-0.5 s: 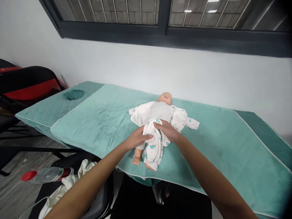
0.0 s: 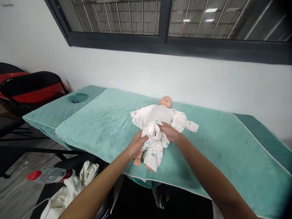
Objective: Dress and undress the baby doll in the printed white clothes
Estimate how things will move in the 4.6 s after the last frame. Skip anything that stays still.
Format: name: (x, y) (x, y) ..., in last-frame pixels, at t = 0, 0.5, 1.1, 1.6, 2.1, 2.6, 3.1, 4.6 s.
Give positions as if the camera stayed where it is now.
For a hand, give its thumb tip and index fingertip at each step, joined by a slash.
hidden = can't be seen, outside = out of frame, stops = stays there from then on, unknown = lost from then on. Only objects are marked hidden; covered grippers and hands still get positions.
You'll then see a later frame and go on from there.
printed white baby pants: (154, 144) (152, 149) (143, 164) (144, 164) (142, 166) (144, 166) (144, 166) (159, 142)
left hand: (151, 136)/(152, 130) (145, 139)/(146, 135) (132, 165)/(130, 163) unknown
right hand: (154, 125)/(150, 127) (145, 134)/(145, 136) (138, 153)/(141, 146) (138, 153)/(140, 148) (139, 156)/(142, 150) (138, 157)/(144, 151) (140, 152)/(147, 150) (171, 121)/(173, 118)

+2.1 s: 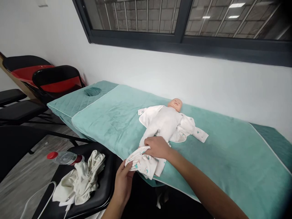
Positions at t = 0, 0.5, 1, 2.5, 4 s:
printed white baby pants: (145, 163) (146, 163) (147, 163) (164, 142) (167, 137)
left hand: (133, 161)/(134, 156) (135, 160)/(136, 154) (134, 156)/(137, 152) (160, 116)/(160, 120) (162, 113)/(162, 117)
right hand: (143, 153)/(147, 147) (142, 154)/(148, 149) (145, 149)/(152, 148) (178, 123)/(181, 119) (181, 116)/(184, 121)

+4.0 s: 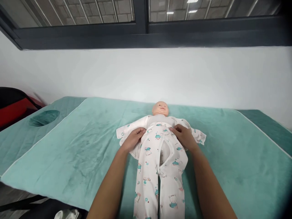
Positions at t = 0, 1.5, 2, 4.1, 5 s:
printed white baby pants: (159, 165) (158, 166) (157, 169) (155, 159) (154, 159)
baby doll: (160, 134) (160, 134) (160, 134) (157, 130) (156, 130)
left hand: (146, 131)/(146, 135) (143, 136)/(145, 131) (146, 133)/(144, 134) (144, 125)/(144, 124) (137, 122)/(136, 124)
right hand: (171, 129)/(176, 134) (175, 135)/(175, 134) (170, 133)/(172, 133) (175, 126)/(176, 126) (152, 112)/(154, 111)

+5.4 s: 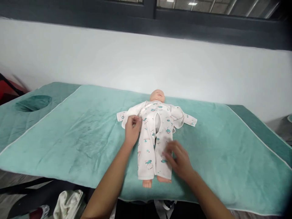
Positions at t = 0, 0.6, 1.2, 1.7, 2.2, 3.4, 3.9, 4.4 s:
printed white baby pants: (155, 140) (158, 141) (160, 148) (158, 147) (160, 144) (151, 144) (158, 148) (160, 144)
left hand: (140, 122)/(139, 122) (152, 184)/(155, 182) (147, 207)/(154, 203) (138, 141)/(142, 134) (149, 134)/(153, 128) (146, 132)/(146, 132) unknown
right hand: (164, 153)/(165, 150) (172, 186)/(172, 187) (181, 201)/(180, 206) (178, 144)/(171, 140) (168, 137)/(166, 126) (159, 138)/(156, 136) (161, 145)/(157, 142) unknown

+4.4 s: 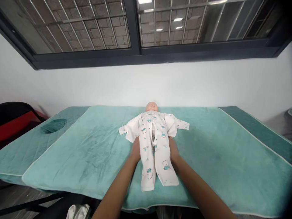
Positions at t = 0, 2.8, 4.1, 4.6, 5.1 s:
printed white baby pants: (155, 149) (157, 163) stops
printed white baby shirt: (152, 125) (153, 130) (155, 129) (154, 130) (153, 132)
left hand: (147, 142)/(148, 140) (132, 137)/(128, 134) (143, 129)/(145, 128) (151, 111)/(152, 110) (148, 110)/(150, 111)

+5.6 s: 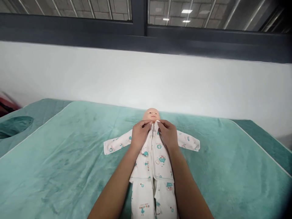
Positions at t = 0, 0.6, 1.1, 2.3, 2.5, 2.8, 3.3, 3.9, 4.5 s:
left hand: (152, 123)/(154, 122) (153, 123)/(154, 124) (154, 125)/(154, 122) (151, 130)/(147, 125) (151, 129)/(148, 125) (153, 129)/(152, 126) (154, 128)/(153, 126) (151, 137)/(153, 138) (154, 139)/(153, 142)
right hand: (159, 123)/(155, 124) (157, 126)/(154, 123) (155, 127)/(152, 124) (152, 131)/(155, 126) (152, 131)/(155, 126) (156, 124)/(156, 126) (156, 123)/(157, 126) (155, 145)/(162, 144) (161, 143)/(163, 143)

